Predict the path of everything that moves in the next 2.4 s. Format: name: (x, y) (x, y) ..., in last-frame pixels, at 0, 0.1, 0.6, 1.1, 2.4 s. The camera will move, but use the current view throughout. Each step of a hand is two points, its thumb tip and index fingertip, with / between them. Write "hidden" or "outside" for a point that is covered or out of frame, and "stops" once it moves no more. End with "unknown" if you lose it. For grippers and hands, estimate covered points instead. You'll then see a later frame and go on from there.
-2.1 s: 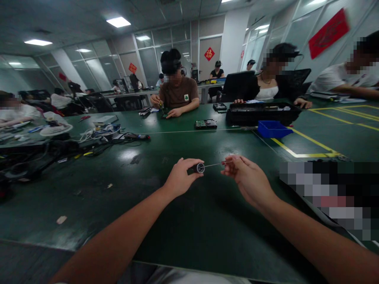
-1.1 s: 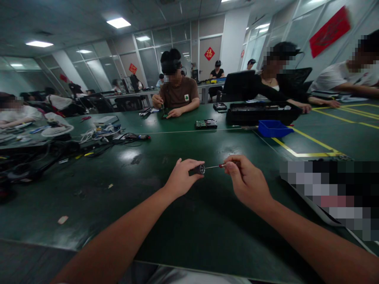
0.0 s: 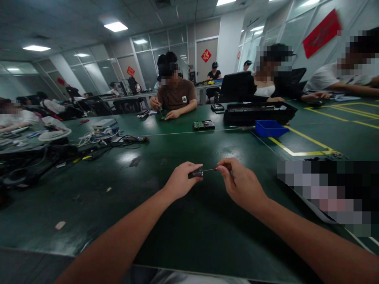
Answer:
left hand: (201, 179)/(205, 165) (201, 179)/(205, 165) (199, 180)/(203, 167) (200, 181)/(203, 168) (206, 180)/(203, 176)
right hand: (219, 167)/(217, 166) (219, 166)/(217, 167) (218, 168)/(216, 169) (217, 169)/(215, 170) (225, 161)/(222, 162)

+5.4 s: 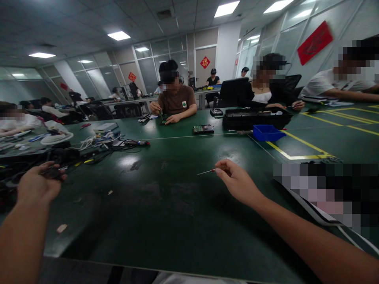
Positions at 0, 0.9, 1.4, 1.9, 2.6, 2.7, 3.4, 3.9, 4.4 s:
black cylindrical housing with silver rim: (52, 172) (193, 169) (195, 173) stops
small red-handled screwdriver: (213, 170) (219, 178) (216, 167) (216, 172) (218, 171) (217, 169) (221, 167) (219, 170) (219, 170)
left hand: (61, 165)/(60, 163) (200, 175)/(199, 165) (200, 180)/(203, 167) (202, 181)/(204, 169) (202, 182)/(205, 170) (201, 180)/(204, 168) (201, 180)/(204, 168) (201, 181)/(206, 170) (199, 180)/(202, 170)
right hand: (216, 169)/(214, 167) (220, 165)/(217, 169) (222, 164)/(219, 162) (222, 172)/(216, 170) (222, 167)/(217, 161) (222, 165)/(219, 162) (228, 159)/(224, 163) (223, 165)/(220, 167) (221, 166)/(219, 168)

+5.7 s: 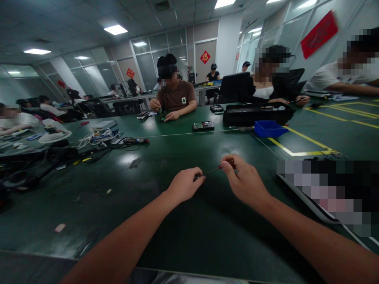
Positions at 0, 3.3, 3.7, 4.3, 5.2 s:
black cylindrical housing with silver rim: (197, 177) hidden (57, 170) (190, 163) (200, 174)
right hand: (223, 162)/(220, 164) (220, 162)/(217, 164) (219, 162)/(216, 163) (216, 166)/(219, 171) (226, 165)/(222, 162)

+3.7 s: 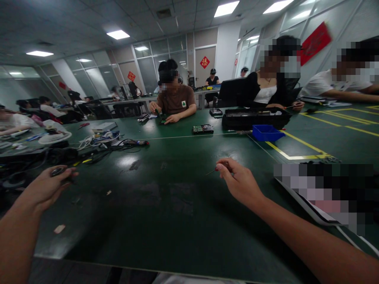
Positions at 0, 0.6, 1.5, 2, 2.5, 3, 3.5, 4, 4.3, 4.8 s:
black cylindrical housing with silver rim: (58, 171) (189, 165) (199, 176) (197, 173) stops
left hand: (75, 170)/(75, 171) (198, 174)/(198, 164) (206, 183)/(207, 172) (203, 179)/(205, 169) (204, 181)/(205, 170) (202, 179)/(202, 167) (204, 179)/(204, 168) (205, 180)/(202, 171) (205, 180)/(205, 170) (204, 179)/(204, 168)
right hand: (218, 165)/(215, 165) (215, 168)/(217, 174) (224, 167)/(221, 165) (221, 172)/(216, 168) (224, 169)/(214, 166) (226, 160)/(220, 162) (228, 160)/(223, 163) (224, 164)/(222, 166) (224, 168)/(219, 169) (224, 166)/(218, 161)

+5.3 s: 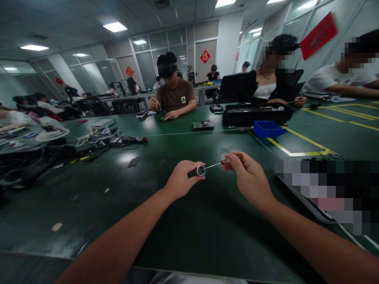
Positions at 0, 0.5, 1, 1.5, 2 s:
small shiny metal insert: hidden hidden (202, 171) (201, 181) (198, 181)
left hand: (204, 178)/(205, 166) (205, 177)/(205, 164) (203, 178)/(205, 166) (199, 176)/(199, 169) (199, 177)/(198, 173)

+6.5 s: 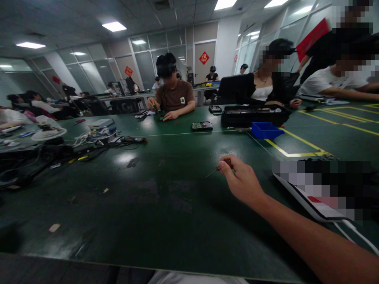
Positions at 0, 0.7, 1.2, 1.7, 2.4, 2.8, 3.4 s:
black cylindrical housing with silver rim: hidden hidden (100, 161) (196, 166) (199, 172) (199, 175) (198, 176)
small red-handled screwdriver: (218, 168) (218, 169) (218, 162) (223, 175) (221, 167) (222, 171) (220, 170)
right hand: (221, 162)/(218, 165) (220, 163)/(217, 166) (221, 163)/(218, 160) (220, 165)/(224, 172) (227, 164)/(223, 161) (219, 170)/(223, 171) (223, 167)/(217, 162)

